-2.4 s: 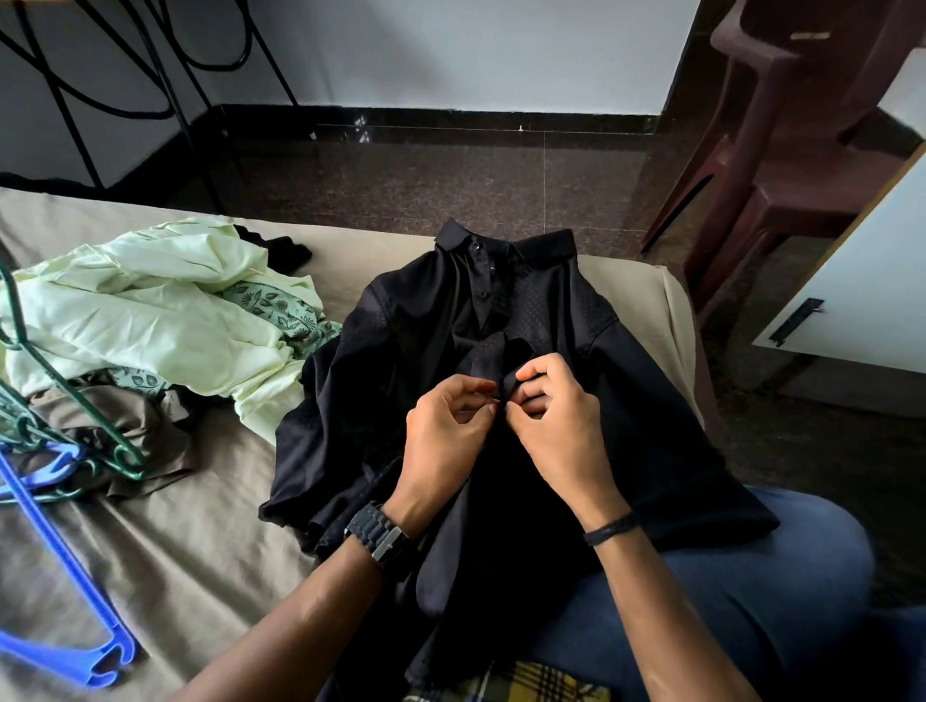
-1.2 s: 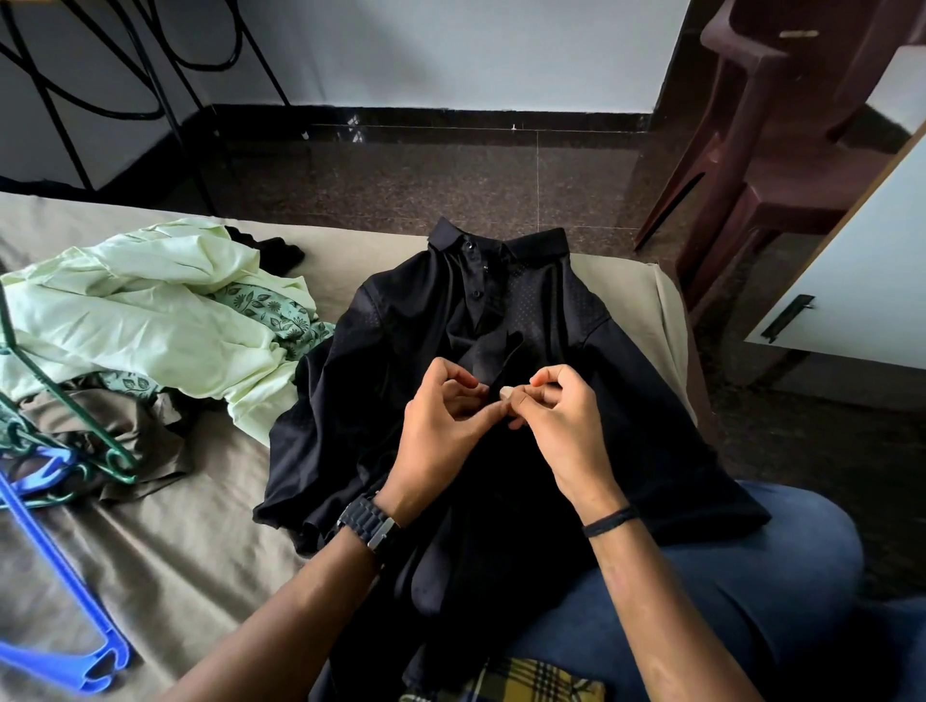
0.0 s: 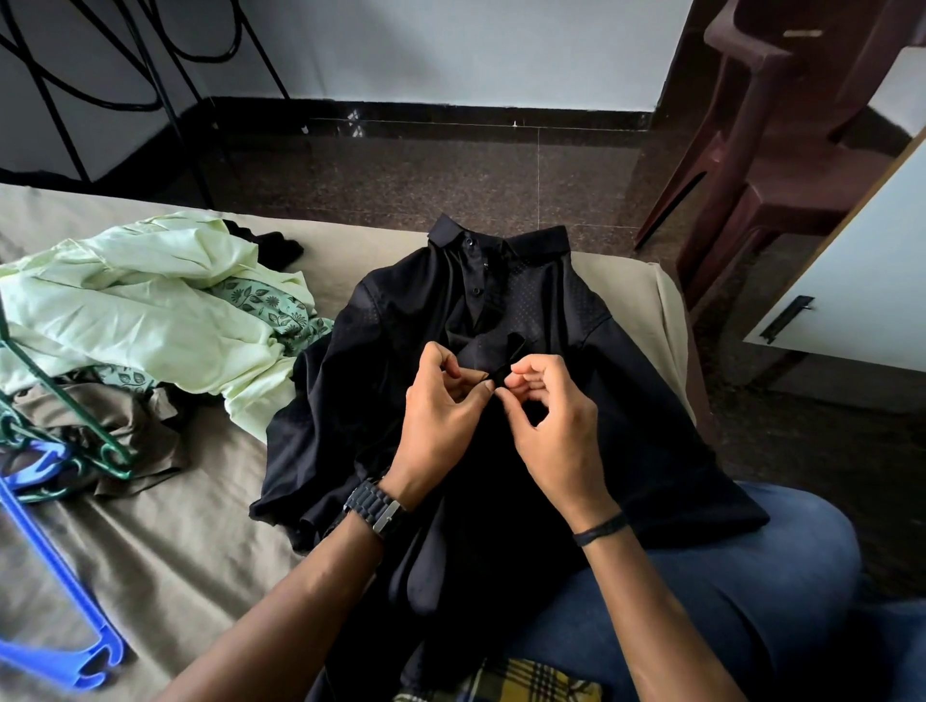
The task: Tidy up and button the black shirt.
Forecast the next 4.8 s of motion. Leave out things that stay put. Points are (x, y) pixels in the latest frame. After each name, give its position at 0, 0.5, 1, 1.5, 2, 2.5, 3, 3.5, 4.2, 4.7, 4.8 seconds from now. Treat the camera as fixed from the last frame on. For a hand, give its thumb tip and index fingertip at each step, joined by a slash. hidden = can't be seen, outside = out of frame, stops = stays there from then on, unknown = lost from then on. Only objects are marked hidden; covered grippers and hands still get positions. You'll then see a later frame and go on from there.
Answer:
black button-up shirt: (492, 449) (488, 449) (497, 457) (488, 465) (495, 473) (508, 476) (503, 495) (509, 501) (507, 510) (513, 504) (514, 501)
left hand: (485, 382)/(456, 375) (490, 378)/(460, 370) (512, 390)/(486, 376) (487, 441)/(492, 425) (486, 453)/(490, 449) (508, 456)/(503, 452) (508, 452)/(507, 447) (506, 447)/(502, 441) (515, 461)/(520, 456) (513, 455)/(510, 449) (515, 453)/(511, 445)
right hand: (501, 390)/(513, 368) (502, 382)/(517, 357) (530, 386)/(541, 380) (515, 457)/(515, 457) (517, 461)/(524, 446) (520, 443)/(537, 418) (515, 456)/(535, 415) (516, 455)/(547, 412) (523, 470)/(540, 433) (532, 457)/(547, 428) (522, 466)/(543, 431)

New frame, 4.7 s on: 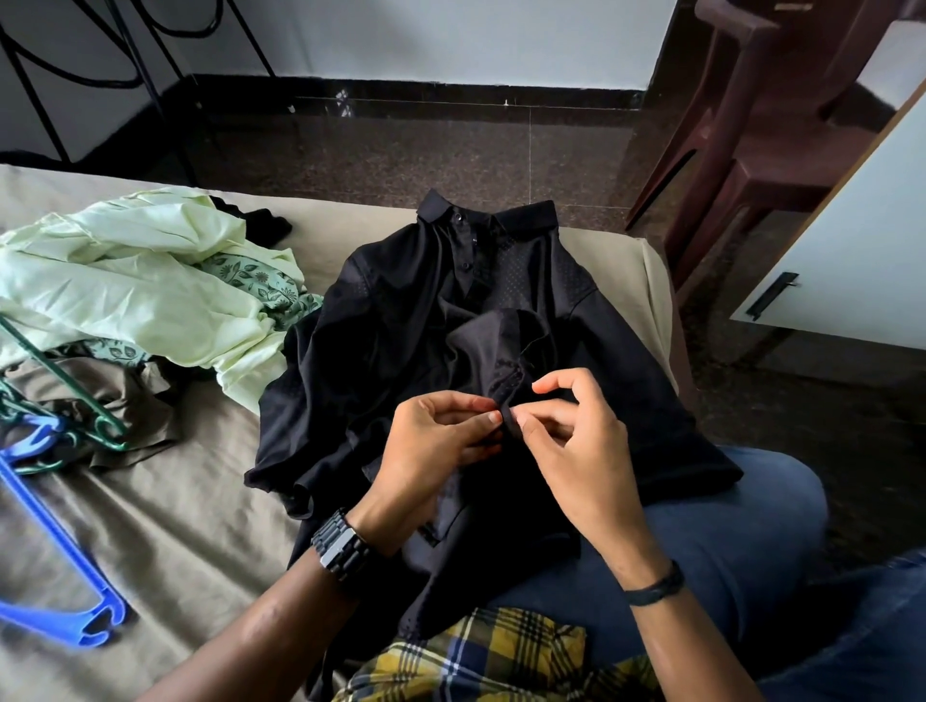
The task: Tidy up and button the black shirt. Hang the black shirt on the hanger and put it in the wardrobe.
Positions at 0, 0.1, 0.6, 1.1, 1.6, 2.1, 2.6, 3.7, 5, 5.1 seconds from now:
black button-up shirt: (499, 463) (500, 461) (499, 456) (496, 451) (505, 438) (473, 427) (463, 423) (458, 385) stops
green plastic hanger: (29, 350) (29, 350) (29, 350) (29, 350) (29, 350) (29, 350) (29, 350) outside (417, 252) (455, 239)
left hand: (499, 416)/(497, 411) (501, 415)/(497, 407) (509, 412)/(497, 391) (494, 407)/(483, 391) (495, 440)/(503, 368) (438, 479)/(447, 482) (418, 436)/(428, 415) (123, 486)/(65, 459) (410, 294)/(409, 292) (454, 281)/(450, 287)
right hand: (517, 416)/(531, 388) (508, 426)/(527, 391) (508, 424)/(536, 384) (521, 409)/(543, 388) (530, 415)/(520, 406) (469, 473)/(451, 463) (478, 428)/(470, 404) (111, 432)/(120, 411) (458, 233)/(440, 236) (499, 204)/(481, 221)

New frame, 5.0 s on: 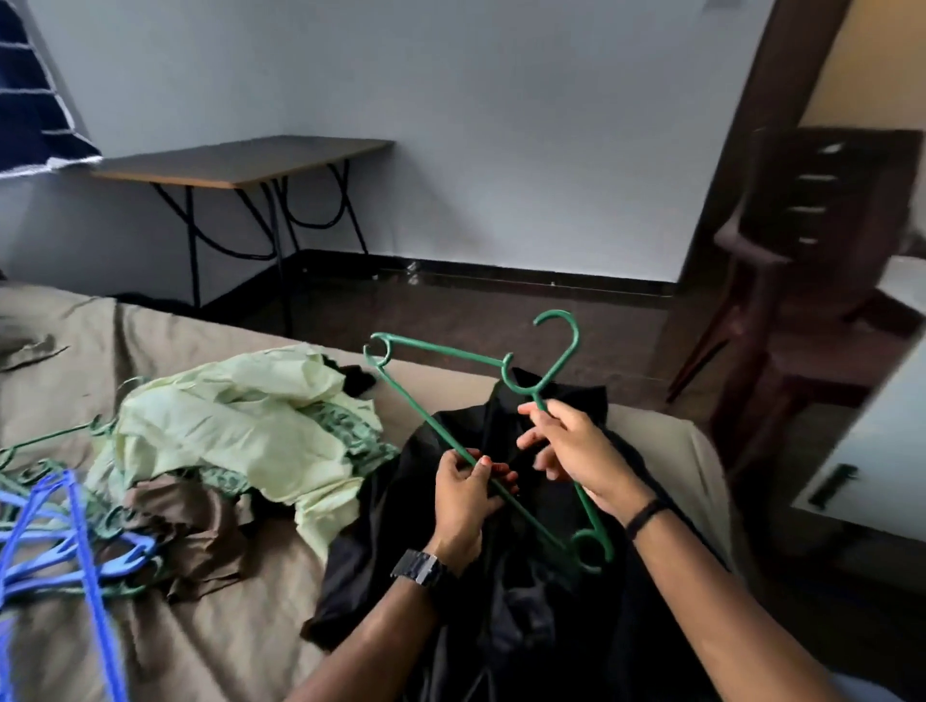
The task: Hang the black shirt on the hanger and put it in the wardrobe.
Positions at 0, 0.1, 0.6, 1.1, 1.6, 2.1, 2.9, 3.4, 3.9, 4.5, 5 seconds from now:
black button-up shirt: (521, 579) (521, 579) (555, 529) (551, 514) (536, 486) (522, 492) (514, 496) (531, 480) (558, 419) (642, 284) (717, 208)
green plastic hanger: (499, 427) (530, 419) (649, 393) (615, 359) (549, 374) (500, 378) (493, 376) (525, 370) (573, 295) (662, 120) outside
left hand: (484, 459)/(483, 457) (522, 450)/(519, 456) (515, 402)/(518, 379) (510, 392)/(512, 381) (534, 358)/(535, 341) (487, 362)/(486, 356) (466, 358)/(487, 350) (503, 348)/(506, 338) (556, 269)/(535, 255) (659, 68)/(609, 46) outside/(580, 19)
right hand: (533, 414)/(516, 414) (567, 393)/(551, 404) (670, 377)/(667, 372) (625, 336)/(615, 333) (563, 351)/(557, 357) (631, 374)/(607, 379) (610, 409)/(601, 410) (626, 359)/(608, 350) (613, 297)/(618, 271) (766, 34)/(757, 38) outside

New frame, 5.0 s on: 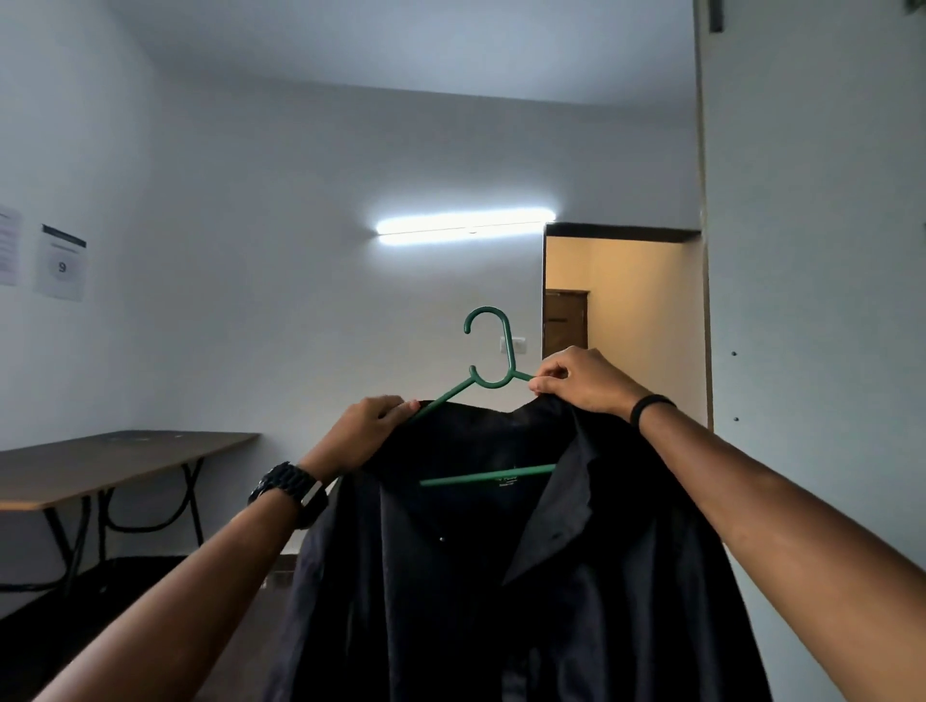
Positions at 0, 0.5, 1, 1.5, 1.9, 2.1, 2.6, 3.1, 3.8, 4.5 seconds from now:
black button-up shirt: (506, 579) (504, 542) (502, 523) (503, 511) (497, 482) (510, 481) (486, 465) (472, 413) outside outside
green plastic hanger: (492, 420) (485, 391) (493, 374) (495, 358) (511, 325) (514, 331) (500, 297) (444, 167) outside outside
left hand: (416, 401)/(404, 433) (438, 370)/(436, 379) (443, 343)/(438, 336) (440, 327)/(451, 307) (465, 278)/(481, 272) (469, 276)/(480, 285) (440, 243)/(474, 272) (384, 163)/(388, 178) outside outside
right hand: (527, 384)/(533, 394) (522, 362)/(526, 366) (546, 360)/(539, 346) (547, 335)/(543, 325) (595, 293)/(575, 299) (590, 291)/(584, 297) (568, 290)/(570, 272) (518, 159)/(536, 142) outside outside

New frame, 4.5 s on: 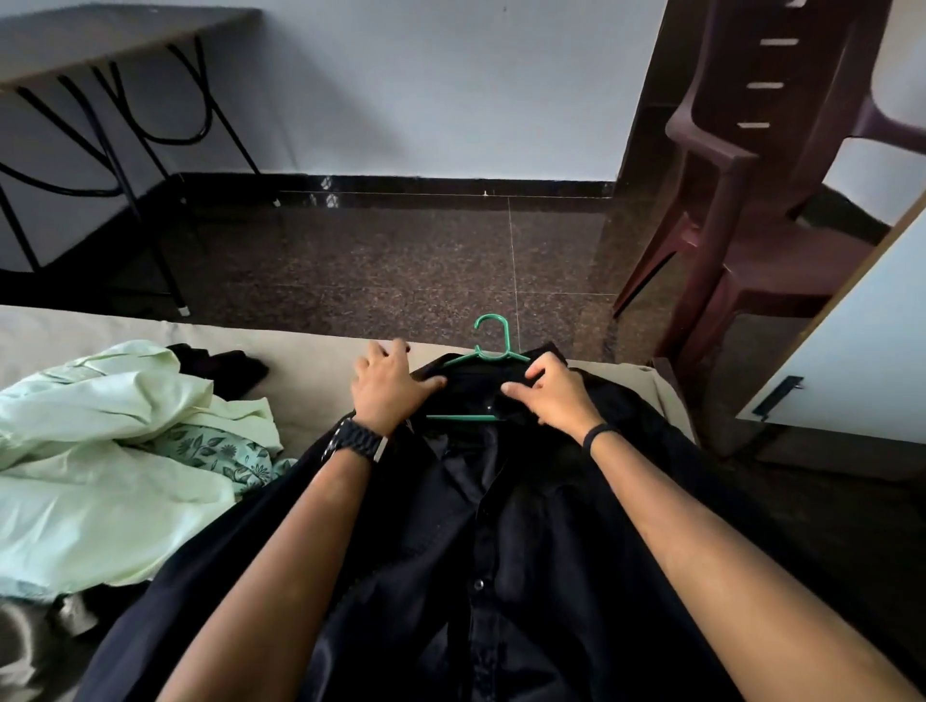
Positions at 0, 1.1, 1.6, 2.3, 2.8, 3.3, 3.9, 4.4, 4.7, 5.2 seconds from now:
black button-up shirt: (485, 557) (491, 551) (498, 550) (498, 556) (494, 562) (500, 566) (500, 565) (501, 553) (497, 528) (498, 525)
left hand: (438, 380)/(406, 356) (480, 426)/(480, 422) (490, 424)/(490, 422) (491, 425)/(497, 430) (490, 433)/(495, 439) (492, 430)/(495, 433) (502, 419)/(508, 429) (488, 424)/(484, 417) (468, 392)/(475, 389) (467, 402)/(478, 387)
right hand: (502, 387)/(529, 380) (493, 431)/(509, 427) (507, 434)/(504, 421) (501, 429)/(511, 412) (505, 431)/(499, 415) (510, 431)/(512, 416) (503, 427)/(522, 410) (512, 422)/(512, 412) (490, 387)/(501, 409) (490, 382)/(512, 385)

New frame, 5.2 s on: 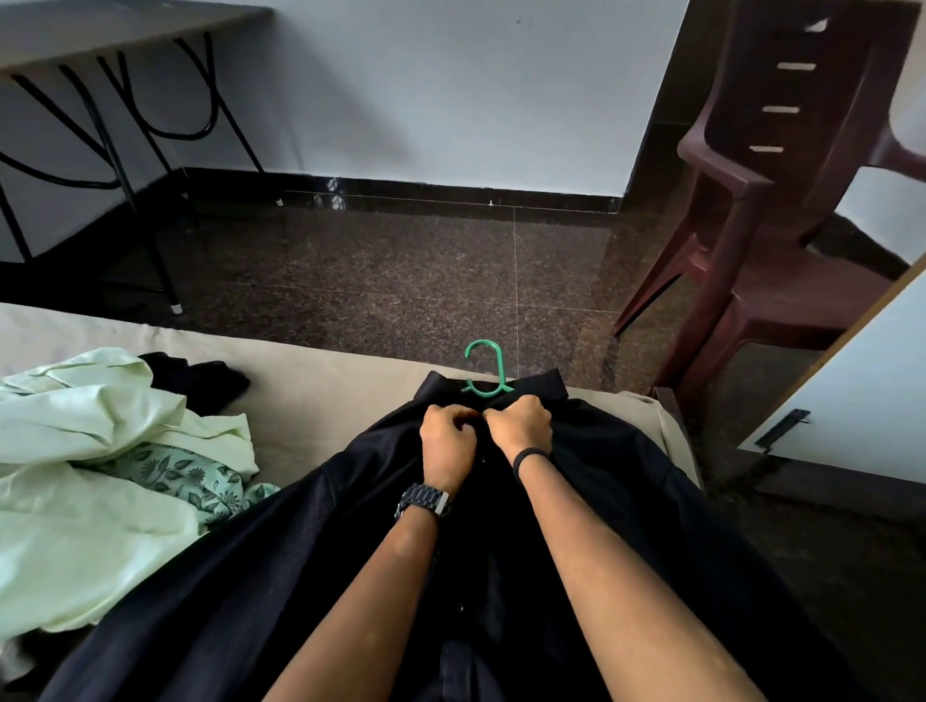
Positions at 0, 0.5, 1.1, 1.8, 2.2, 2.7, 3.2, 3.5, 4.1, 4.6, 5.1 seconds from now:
left hand: (459, 428)/(471, 413) (468, 428)/(482, 419) (485, 416)/(483, 408) (484, 421)/(491, 423) (486, 424)/(491, 426) (487, 421)/(494, 423) (484, 414)/(489, 416) (482, 415)/(488, 415) (484, 425)/(474, 415) (477, 412)/(463, 419) (487, 415)/(467, 414)
right hand: (484, 409)/(507, 411) (478, 402)/(485, 428) (506, 415)/(509, 422) (495, 420)/(500, 430) (493, 423)/(498, 429) (497, 428)/(495, 427) (494, 424)/(491, 429) (493, 416)/(490, 428) (495, 418)/(491, 430) (493, 412)/(493, 424) (499, 417)/(491, 421)

